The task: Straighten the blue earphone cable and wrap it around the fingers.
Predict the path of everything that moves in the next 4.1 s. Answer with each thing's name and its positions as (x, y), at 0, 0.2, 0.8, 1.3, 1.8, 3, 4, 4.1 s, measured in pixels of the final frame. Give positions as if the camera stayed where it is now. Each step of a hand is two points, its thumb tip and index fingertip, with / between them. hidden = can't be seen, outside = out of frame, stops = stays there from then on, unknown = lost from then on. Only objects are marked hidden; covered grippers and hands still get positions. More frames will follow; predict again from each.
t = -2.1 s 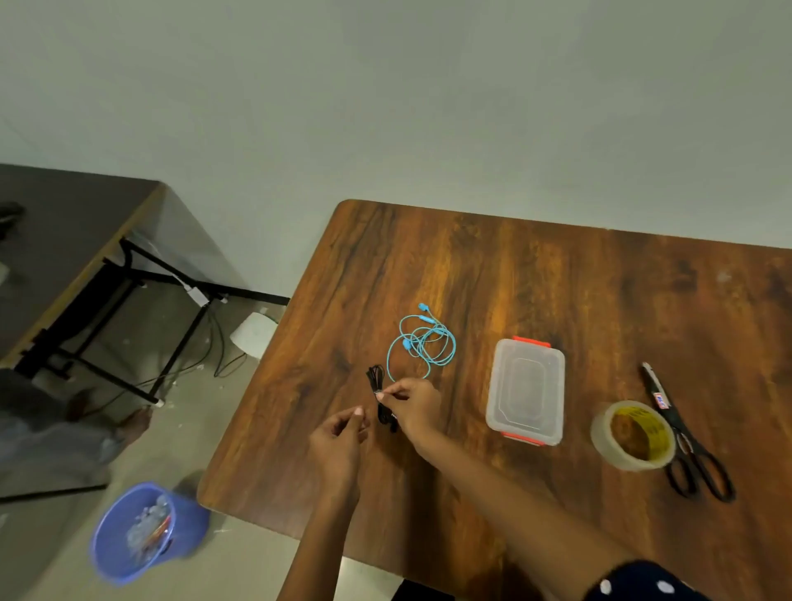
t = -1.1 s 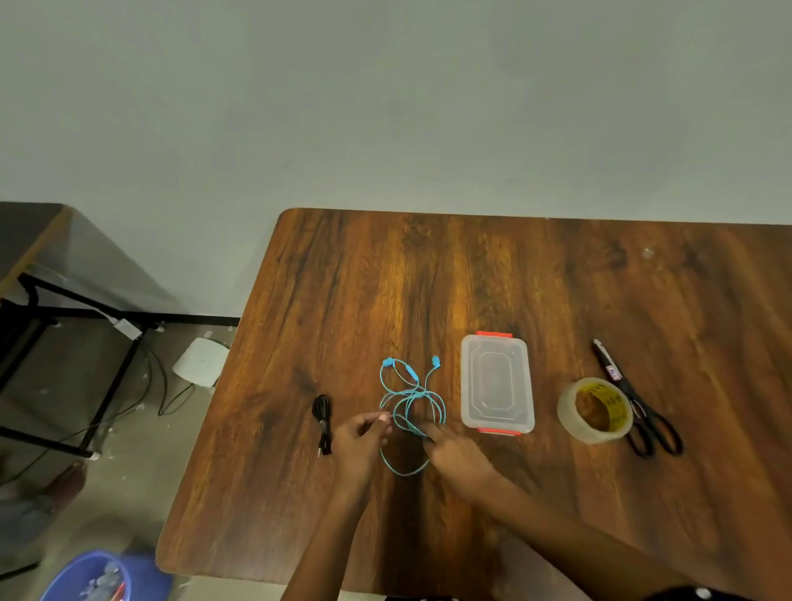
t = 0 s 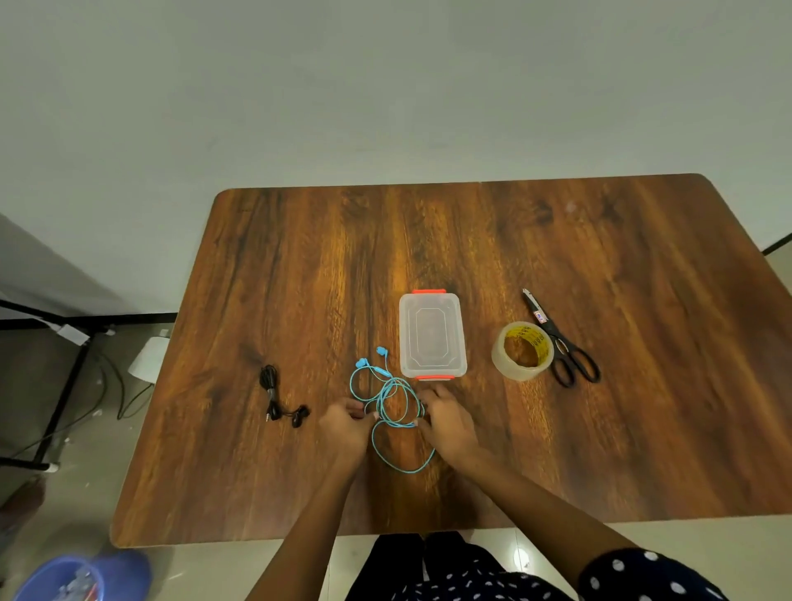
blue earphones: (394, 406) (396, 407) (396, 412) (382, 410) (366, 394) (392, 428) (407, 427) (408, 425)
left hand: (377, 415)/(366, 410) (372, 411)/(366, 408) (338, 395)/(335, 390) (353, 392)/(349, 390) (343, 399)/(344, 388) (362, 363)/(368, 350) (415, 360)/(421, 342) (405, 356)/(412, 342)
right hand: (414, 412)/(413, 389) (421, 407)/(418, 401) (452, 390)/(441, 368) (348, 444)/(369, 428) (370, 393)/(370, 382) (431, 364)/(426, 367) (414, 353)/(410, 353) (421, 355)/(418, 354)

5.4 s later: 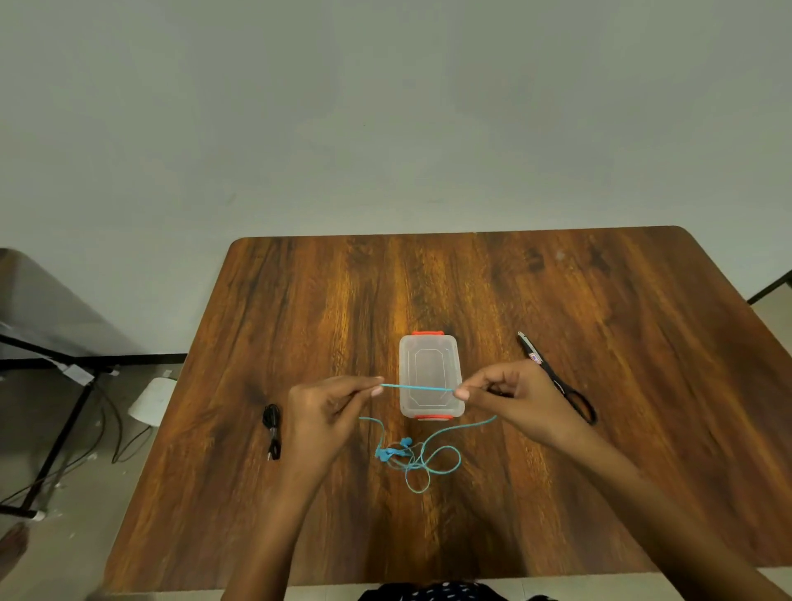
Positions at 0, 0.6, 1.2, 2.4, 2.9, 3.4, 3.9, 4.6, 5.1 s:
blue earphones: (418, 446) (421, 450) (436, 391) (430, 378) (448, 432) (435, 382) (449, 460) (457, 447) (447, 443)
left hand: (377, 390)/(382, 376) (423, 404)/(424, 368) (358, 391)/(367, 372) (355, 382)/(364, 349) (441, 397)/(451, 385) (393, 382)/(396, 373) (437, 384)/(448, 369) (442, 392)/(435, 340) (424, 366)/(432, 360)
right hand: (458, 392)/(455, 392) (429, 392)/(428, 397) (481, 398)/(478, 400) (481, 393)/(477, 397) (446, 394)/(442, 397) (486, 388)/(483, 392) (451, 385)/(445, 385) (469, 380)/(466, 384) (481, 377)/(473, 378)

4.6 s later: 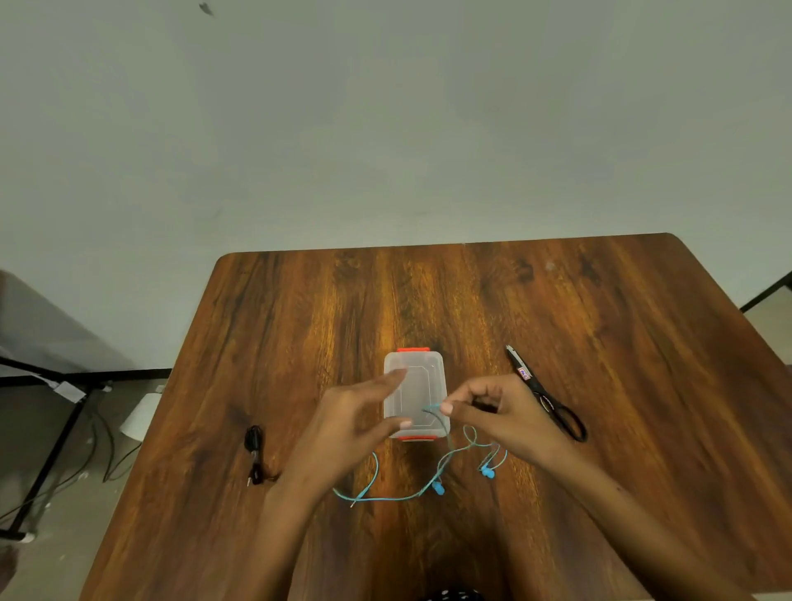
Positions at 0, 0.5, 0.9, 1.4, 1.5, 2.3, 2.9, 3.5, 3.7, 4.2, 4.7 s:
blue earphones: (431, 477) (418, 474) (418, 460) (427, 467) (429, 469) (400, 450) (399, 455) stops
left hand: (414, 420)/(408, 364) (396, 392)/(404, 386) (389, 393)/(398, 387) (422, 420)/(430, 381) (435, 405)/(441, 386) (397, 365)/(401, 363) (392, 360)/(398, 361) (387, 359)/(392, 363) (360, 366)/(372, 364) (346, 374)/(356, 376) (336, 384)/(345, 384)
right hand: (443, 406)/(441, 409) (454, 403)/(448, 403) (471, 400)/(454, 388) (434, 415)/(432, 404) (423, 416)/(424, 402) (431, 388)/(442, 380) (446, 378)/(431, 378) (445, 390)/(440, 393) (457, 396)/(455, 398) (453, 402)/(451, 400) (447, 403)/(443, 409)

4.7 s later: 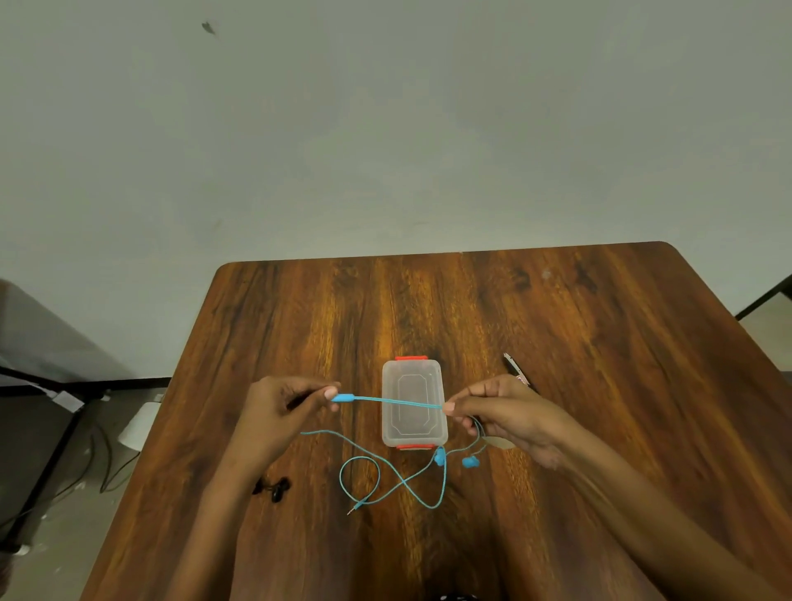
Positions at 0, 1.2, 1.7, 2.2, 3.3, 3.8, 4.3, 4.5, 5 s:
left hand: (333, 393)/(342, 393) (416, 400)/(409, 425) (415, 399)/(402, 424) (379, 383)/(368, 412) (406, 419)/(407, 421) (397, 416)/(400, 421) (349, 451)/(354, 444) (363, 508)/(351, 502) (357, 493)/(361, 489)
right hand: (443, 411)/(439, 417) (421, 415)/(422, 407) (424, 407)/(426, 396) (437, 407)/(432, 417) (431, 426)/(430, 430) (438, 425)/(438, 437) (452, 449)/(447, 447) (452, 469)/(444, 460) (437, 467)/(428, 457)

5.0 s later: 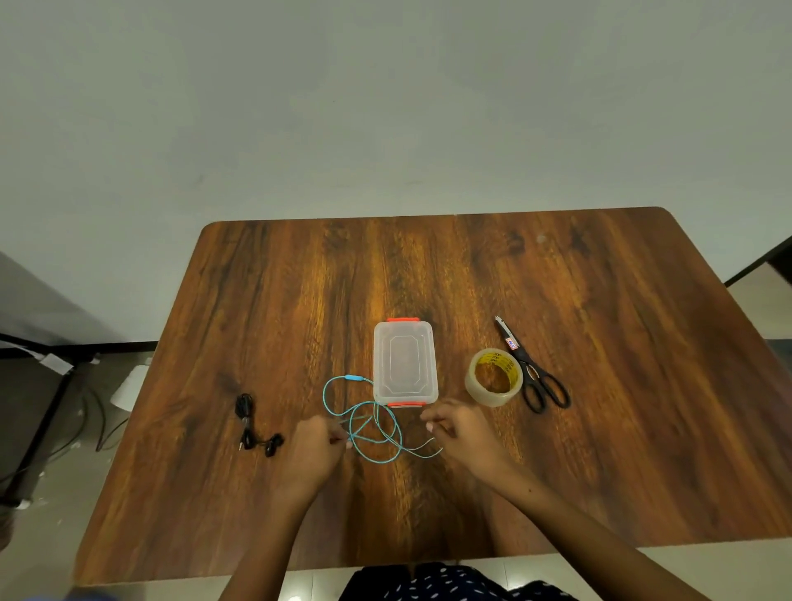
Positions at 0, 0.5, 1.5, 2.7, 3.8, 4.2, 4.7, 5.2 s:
blue earphones: (371, 424) (374, 419) (393, 432) (390, 420) (398, 416) stops
left hand: (349, 447)/(353, 444) (353, 389)/(355, 385) (378, 374)/(399, 387) (379, 407)/(390, 355) (387, 385)/(411, 390) (371, 381)/(404, 381) (345, 363)/(373, 363) (361, 381)/(378, 361)
right hand: (427, 423)/(418, 414) (351, 396)/(349, 375) (383, 363)/(369, 347) (390, 409)/(381, 405) (395, 374)/(377, 363) (405, 382)/(392, 386) (416, 384)/(408, 385) (401, 387)/(400, 394)

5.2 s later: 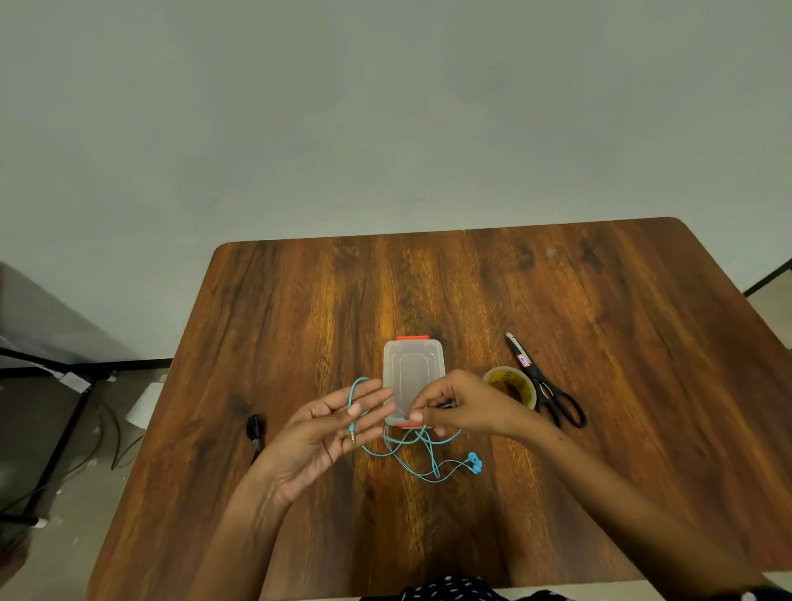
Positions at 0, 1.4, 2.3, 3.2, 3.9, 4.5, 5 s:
blue earphones: (406, 440) (404, 443) (379, 419) (392, 443) (383, 410) (402, 442) (401, 440)
left hand: (369, 408)/(386, 385) (410, 469)/(433, 399) (384, 386)/(349, 349) (402, 455)/(431, 398) (383, 383)/(354, 343) (406, 466)/(430, 409) (412, 452)/(441, 398)
right hand: (411, 411)/(409, 418) (412, 399)/(409, 389) (380, 432)/(385, 443) (407, 387)/(405, 384) (385, 416)/(388, 429) (415, 374)/(413, 371) (407, 381)/(404, 381)

